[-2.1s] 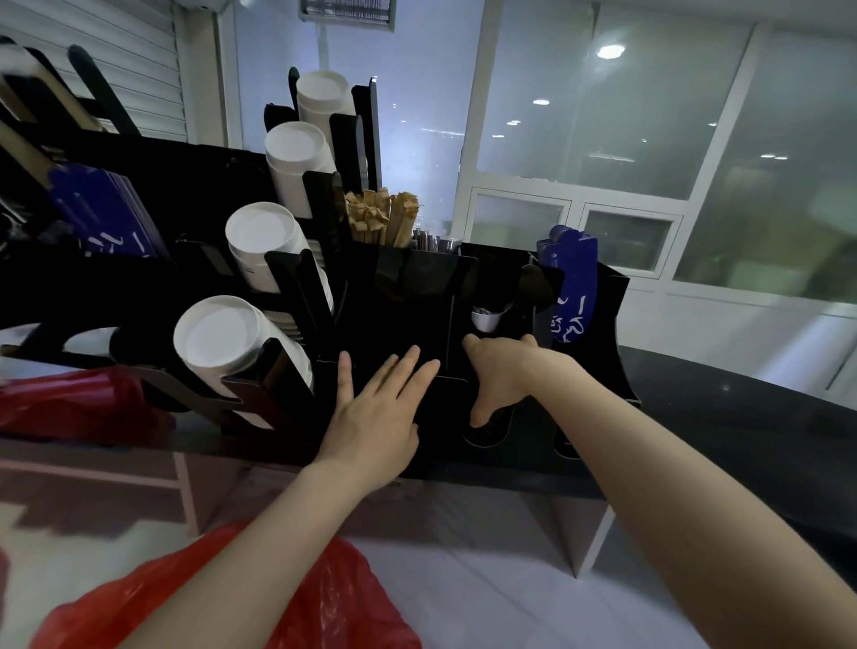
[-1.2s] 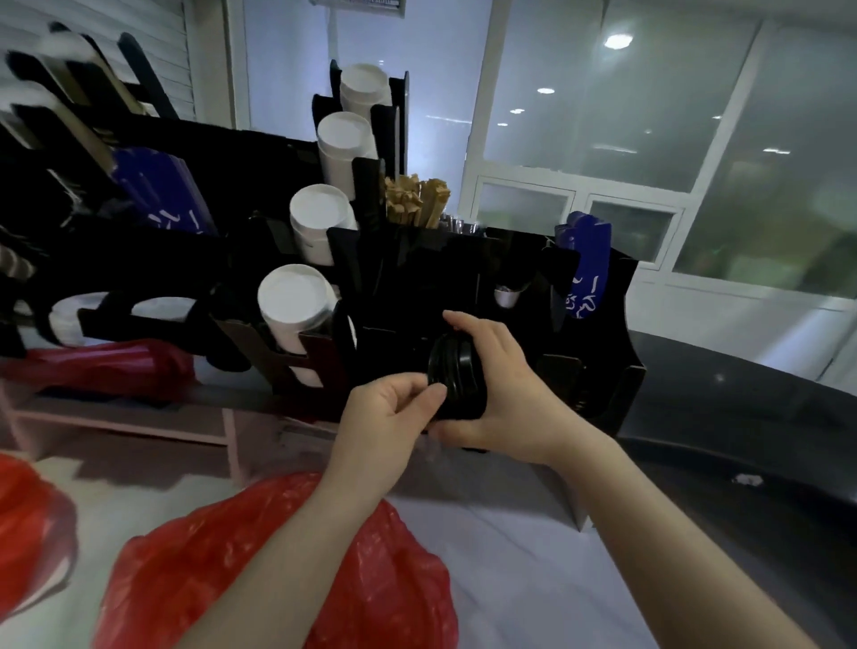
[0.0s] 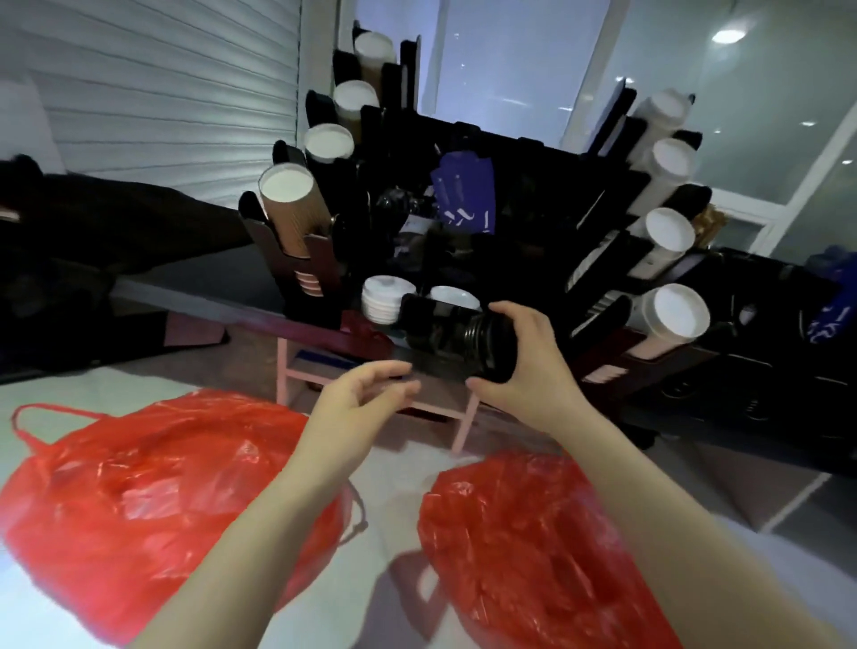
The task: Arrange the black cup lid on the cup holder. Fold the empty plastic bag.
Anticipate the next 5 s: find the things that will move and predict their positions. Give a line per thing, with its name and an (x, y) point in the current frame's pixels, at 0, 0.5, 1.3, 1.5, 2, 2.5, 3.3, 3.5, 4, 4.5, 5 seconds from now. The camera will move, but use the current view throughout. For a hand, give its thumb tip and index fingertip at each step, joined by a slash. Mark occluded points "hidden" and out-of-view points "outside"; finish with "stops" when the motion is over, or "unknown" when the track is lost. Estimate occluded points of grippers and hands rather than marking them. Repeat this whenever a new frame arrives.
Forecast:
stack of black cup lids: (490, 345) (521, 288) (508, 325) (502, 326) (512, 326) (522, 325) hidden hidden hidden hidden hidden
empty red plastic bag: (536, 562) (536, 562) (536, 562) (536, 562) (536, 562) (536, 562) (693, 587) (738, 635) (733, 636) (702, 591) outside
left hand: (407, 383)/(415, 364) (449, 314)/(440, 267) (438, 334)/(444, 290) (436, 336)/(441, 290) (447, 338)/(442, 281) (511, 489)/(518, 449) (679, 645)/(661, 597) outside outside outside/(552, 624) outside
right hand: (468, 381)/(487, 307) (512, 318)/(533, 249) (506, 339)/(503, 297) (505, 342)/(495, 297) (501, 337)/(526, 279) (582, 540)/(597, 497) outside outside outside outside outside

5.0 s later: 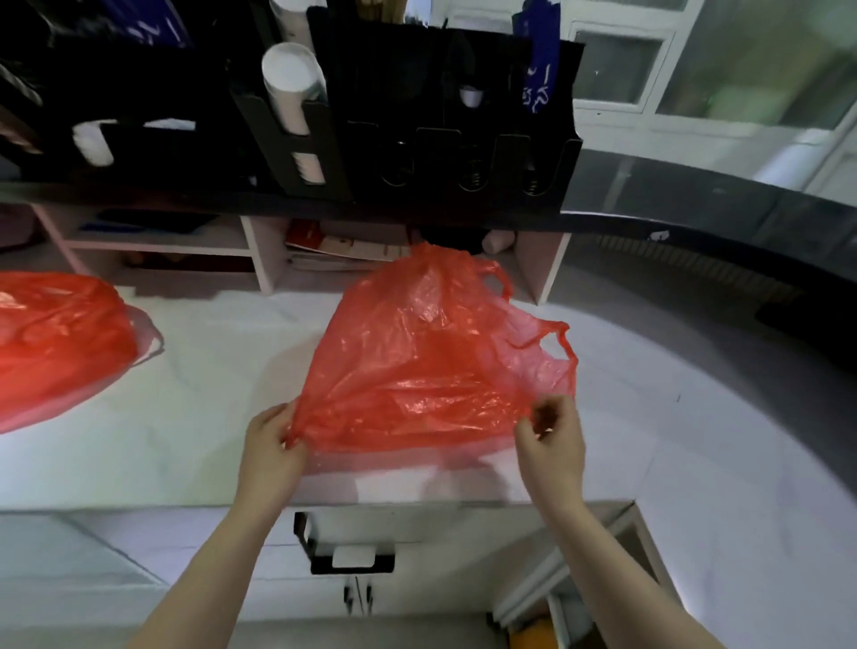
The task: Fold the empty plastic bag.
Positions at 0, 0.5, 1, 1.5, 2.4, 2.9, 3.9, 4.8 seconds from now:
empty red plastic bag: (428, 361) (419, 389) (478, 377) (438, 376) (467, 368) (452, 371) (441, 353) (415, 352)
left hand: (310, 436)/(330, 404) (341, 372)/(340, 368) (444, 424)/(427, 372) (370, 385)/(340, 341) (420, 414)/(427, 421) (394, 347)/(390, 338) (360, 328)/(377, 313) (271, 292)/(276, 305)
right hand: (523, 420)/(530, 408) (430, 325)/(419, 310) (476, 383)/(479, 353) (430, 374)/(439, 337) (463, 331)/(442, 309) (511, 389)/(505, 371) (510, 310)/(501, 292) (587, 294)/(581, 298)

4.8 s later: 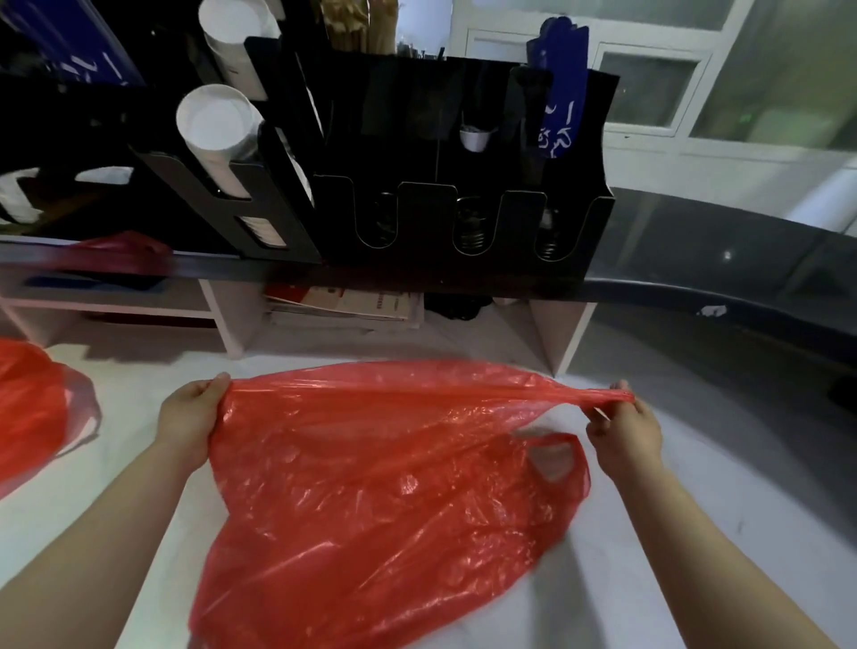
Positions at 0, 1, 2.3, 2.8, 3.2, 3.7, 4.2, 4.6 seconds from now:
empty red plastic bag: (382, 488) (408, 497) (354, 498) (356, 461) (362, 479) (363, 459) (367, 437) (368, 442)
left hand: (225, 372)/(231, 387) (247, 359)/(248, 374) (207, 416)/(210, 414) (192, 469)/(207, 484) (220, 561)/(211, 464) (165, 509)/(179, 457) (209, 508)/(226, 478) (196, 527)/(237, 478)
right hand: (617, 387)/(609, 391) (574, 423)/(572, 428) (447, 421)/(456, 427) (418, 457)/(423, 439) (488, 514)/(512, 493) (556, 562)/(594, 554) (500, 549)/(523, 523) (475, 562)/(465, 564)

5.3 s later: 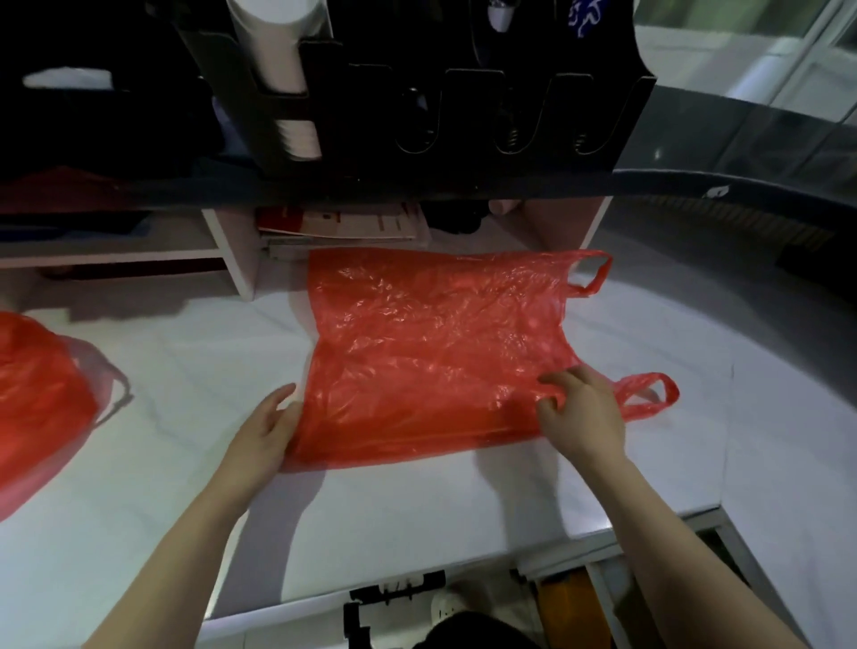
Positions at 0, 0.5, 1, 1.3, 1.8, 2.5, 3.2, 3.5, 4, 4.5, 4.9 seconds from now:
empty red plastic bag: (435, 355) (459, 344) (446, 341) (413, 341) (391, 357) (389, 358) (389, 355) (387, 358) (399, 377) (420, 393) (447, 398)
left hand: (301, 402)/(299, 383) (288, 416)/(284, 428) (314, 418)/(319, 438) (245, 428)/(258, 459) (189, 449)/(194, 463) (214, 436)/(191, 418) (332, 418)/(293, 379) (338, 423)/(296, 385) (366, 453)/(314, 414) (366, 425)/(336, 394) (384, 426)/(353, 380)
right hand: (547, 395)/(539, 378) (482, 400)/(497, 361) (488, 385)/(490, 353) (511, 388)/(513, 355) (604, 409)/(588, 383) (608, 410)/(619, 374) (527, 421)/(551, 357) (482, 426)/(482, 381) (462, 411)/(461, 358) (432, 394)/(425, 357) (406, 388)/(406, 348)

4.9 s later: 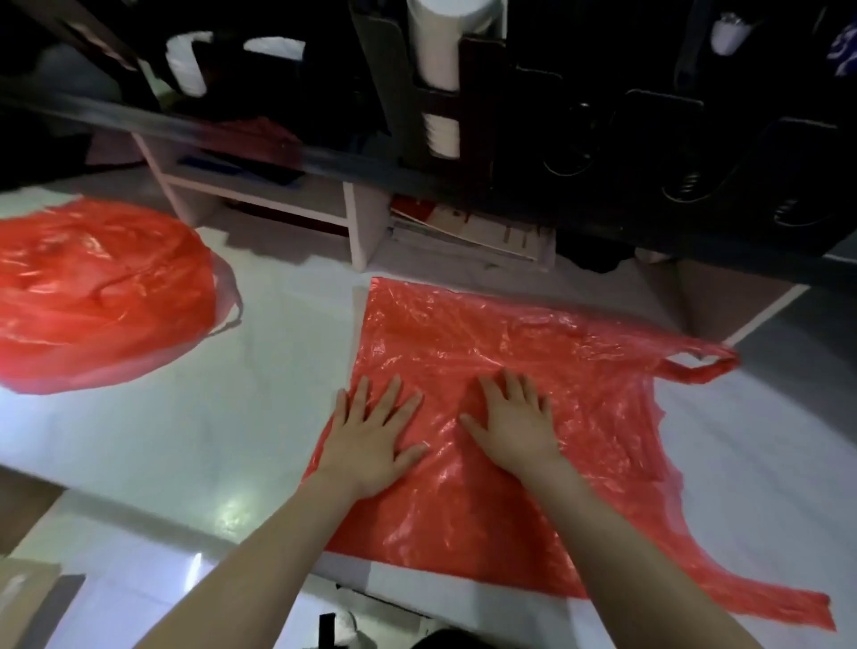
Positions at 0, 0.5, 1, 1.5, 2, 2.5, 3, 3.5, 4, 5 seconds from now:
empty red plastic bag: (502, 442) (511, 441) (496, 438) (472, 460) (528, 466) (547, 479) (528, 466) (479, 461) (464, 451) (481, 453)
left hand: (427, 442)/(416, 384) (423, 449)/(414, 395) (411, 449)/(402, 392) (380, 431)/(378, 377) (436, 352)/(435, 312) (448, 365)/(458, 327) (486, 359)/(491, 320) (437, 365)/(438, 325) (432, 335)/(417, 299) (406, 405)/(386, 359)
right hand: (464, 412)/(480, 371) (370, 345)/(365, 308) (369, 346)/(370, 308) (550, 356)/(551, 329) (775, 423)/(755, 397) (763, 471)/(756, 447) (770, 487)/(773, 470) (744, 427)/(736, 432) (707, 417)/(707, 414) (592, 375)/(610, 329)

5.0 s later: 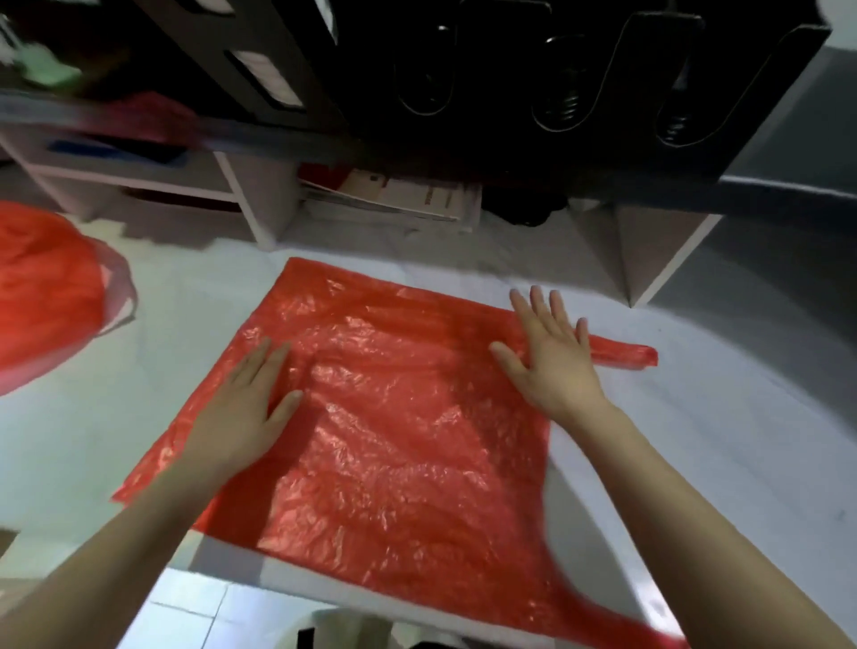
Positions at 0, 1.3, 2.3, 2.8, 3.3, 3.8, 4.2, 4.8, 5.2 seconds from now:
empty red plastic bag: (382, 435) (330, 479) (325, 431) (324, 443) (338, 429) (334, 444) (327, 436) (352, 433) (350, 421)
left hand: (299, 393)/(283, 345) (132, 572)/(154, 540) (125, 508)/(126, 519) (73, 475)/(107, 486) (97, 469)/(97, 470) (119, 446)/(126, 444) (94, 426)/(103, 423) (152, 449)/(148, 452) (165, 447)/(153, 433)
right hand: (493, 341)/(515, 289) (454, 645)/(445, 603) (477, 536)/(497, 513) (519, 483)/(513, 492) (540, 438)/(547, 469) (510, 466)/(503, 443) (485, 452)/(501, 416) (507, 440)/(515, 452) (501, 423)/(508, 443)

